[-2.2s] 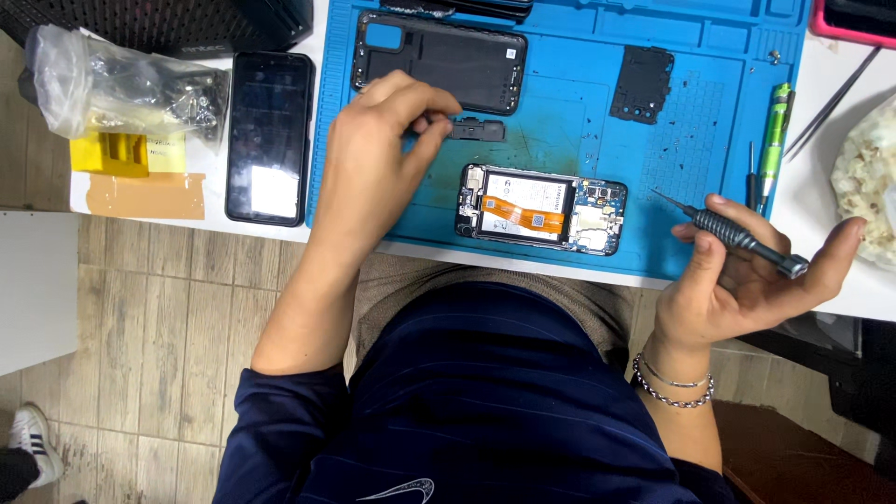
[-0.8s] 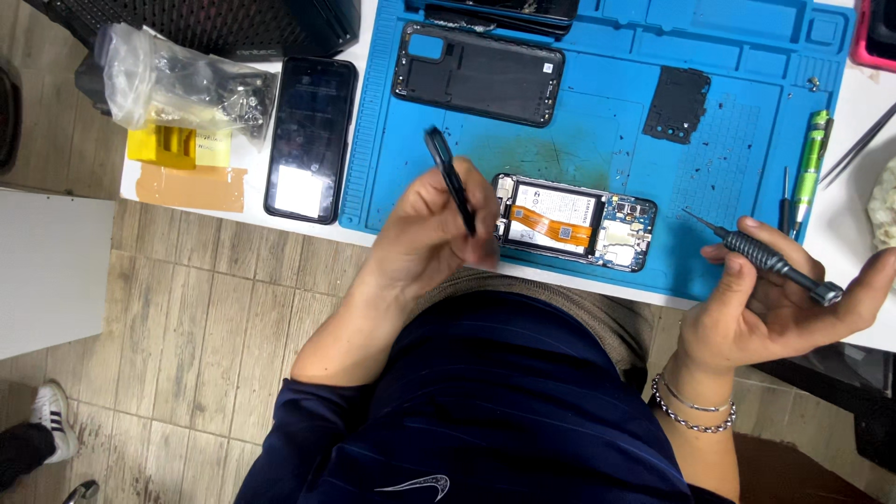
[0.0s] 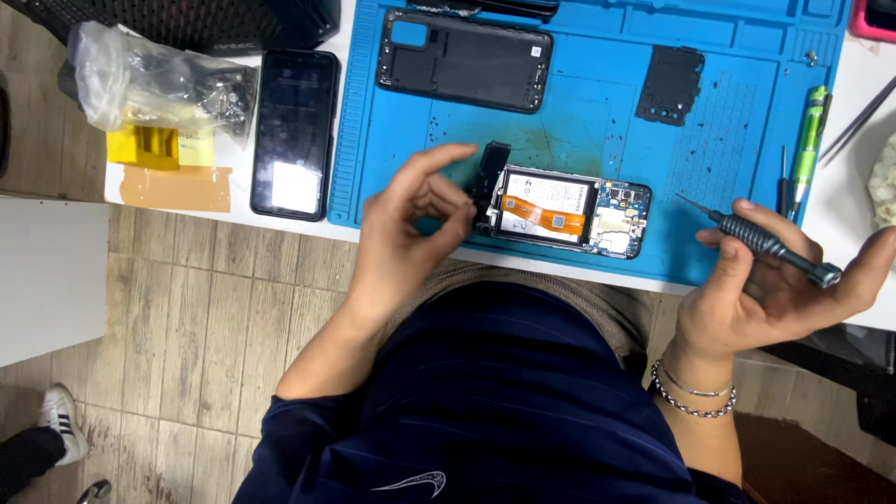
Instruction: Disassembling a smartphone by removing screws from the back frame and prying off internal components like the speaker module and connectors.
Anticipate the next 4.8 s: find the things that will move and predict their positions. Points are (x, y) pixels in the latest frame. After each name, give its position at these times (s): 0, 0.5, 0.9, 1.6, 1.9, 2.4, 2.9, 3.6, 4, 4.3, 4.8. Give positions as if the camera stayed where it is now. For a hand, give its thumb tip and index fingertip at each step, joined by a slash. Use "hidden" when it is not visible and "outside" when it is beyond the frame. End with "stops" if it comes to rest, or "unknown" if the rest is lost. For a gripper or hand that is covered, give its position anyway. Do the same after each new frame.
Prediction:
black plastic speaker module: (489, 176) (488, 196) (489, 198) (493, 194) stops
gray precision screwdriver: (759, 238) (758, 237) (760, 236) (758, 235) (756, 235) (746, 234) (739, 232) stops
left hand: (475, 213)/(473, 154) (482, 221)/(482, 173) (477, 246)/(487, 185) (485, 221)/(492, 175) (489, 225)/(499, 172) (468, 206)/(473, 143) (417, 124)/(417, 122) (424, 110)/(428, 111) (423, 119)/(421, 120) (429, 117)/(423, 122) (463, 159)/(463, 159)
right hand: (746, 230)/(885, 247) (748, 226)/(887, 244) (749, 227)/(885, 243) (745, 226)/(882, 242) (746, 230)/(870, 242) (736, 227)/(863, 233) (733, 223)/(853, 228) (735, 226)/(855, 228) (733, 223)/(862, 225) (735, 223)/(862, 227) (730, 225)/(854, 230)

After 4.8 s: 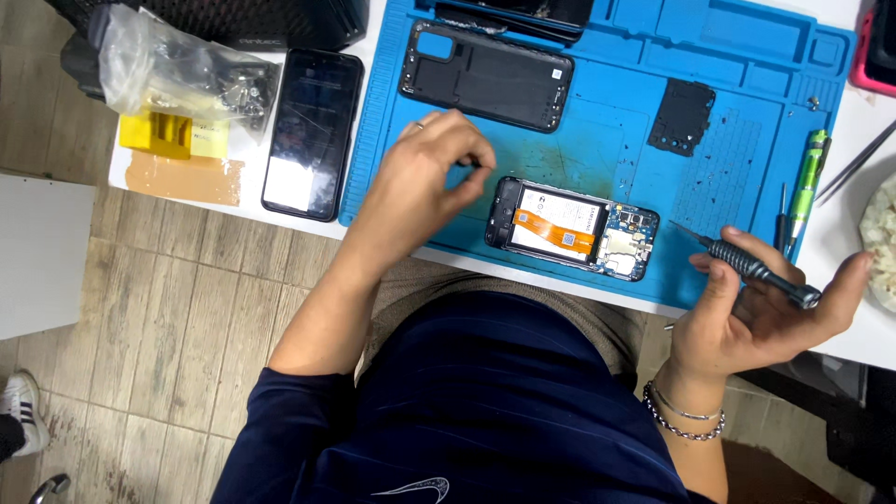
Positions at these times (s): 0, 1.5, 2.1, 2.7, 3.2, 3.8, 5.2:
gray precision screwdriver: (745, 263) (748, 262) (632, 153) (557, 125) (556, 127) (529, 140) (540, 123)
left hand: (482, 172)/(484, 172) (513, 181)/(510, 177) (517, 245)/(512, 213) (514, 240)/(507, 211) (515, 238)/(508, 207) (515, 238)/(508, 208) (516, 263)/(503, 238)
right hand: (736, 255)/(857, 268) (736, 257)/(860, 272) (603, 159)/(704, 71) (540, 143)/(586, 54) (539, 145)/(582, 59) (524, 155)/(541, 96) (521, 147)/(551, 76)

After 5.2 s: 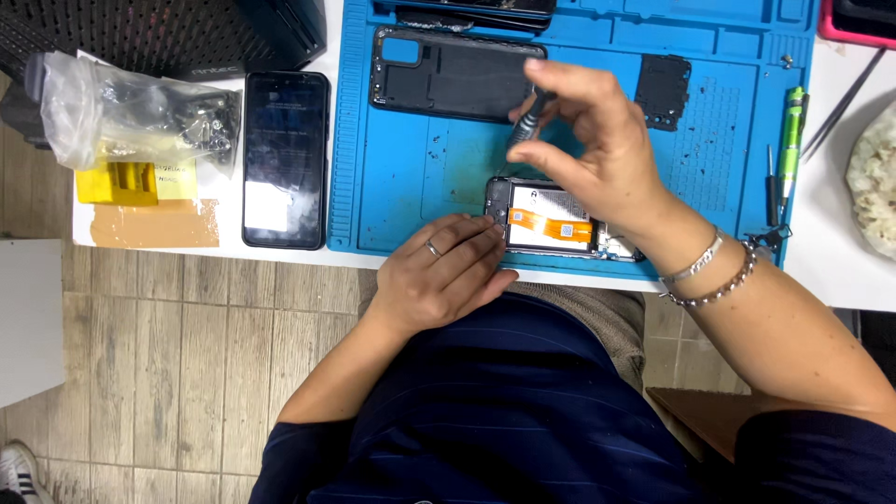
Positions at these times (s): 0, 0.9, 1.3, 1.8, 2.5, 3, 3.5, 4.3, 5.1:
gray precision screwdriver: (526, 126) (522, 141) (516, 146) (513, 150) (592, 76) (616, 81) (630, 78) stops
left hand: (520, 271)/(504, 247) (519, 270)/(503, 250) (519, 270)/(504, 251) (518, 269)/(504, 251) (451, 194)/(457, 185) (434, 135)/(431, 136) (432, 121)/(433, 136) (509, 178)/(514, 182) (508, 187)/(512, 180)
right hand: (510, 152)/(533, 77) (504, 166)/(519, 100) (498, 171)/(513, 109) (510, 166)/(508, 121) (568, 100)/(637, 9) (590, 99)/(677, 4) (604, 98)/(699, 0) (607, 98)/(703, 13) (605, 100)/(701, 17)

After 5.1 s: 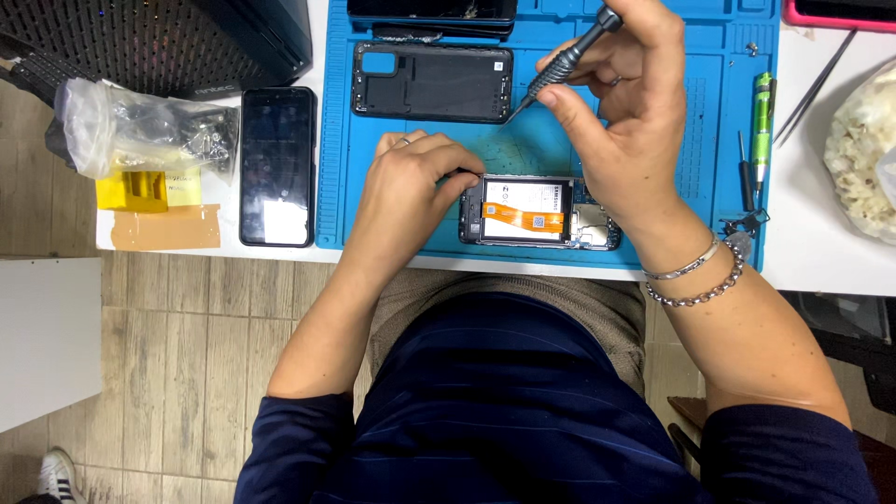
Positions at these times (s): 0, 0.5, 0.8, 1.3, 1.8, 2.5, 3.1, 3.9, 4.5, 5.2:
left hand: (477, 180)/(480, 174) (478, 164)/(475, 169) (469, 161)/(469, 160) (479, 169)/(473, 170) (481, 173)/(474, 178) (481, 195)/(480, 185) (477, 187)/(475, 185) (479, 177)/(472, 177) (485, 184)/(475, 187) (470, 180)/(473, 191)

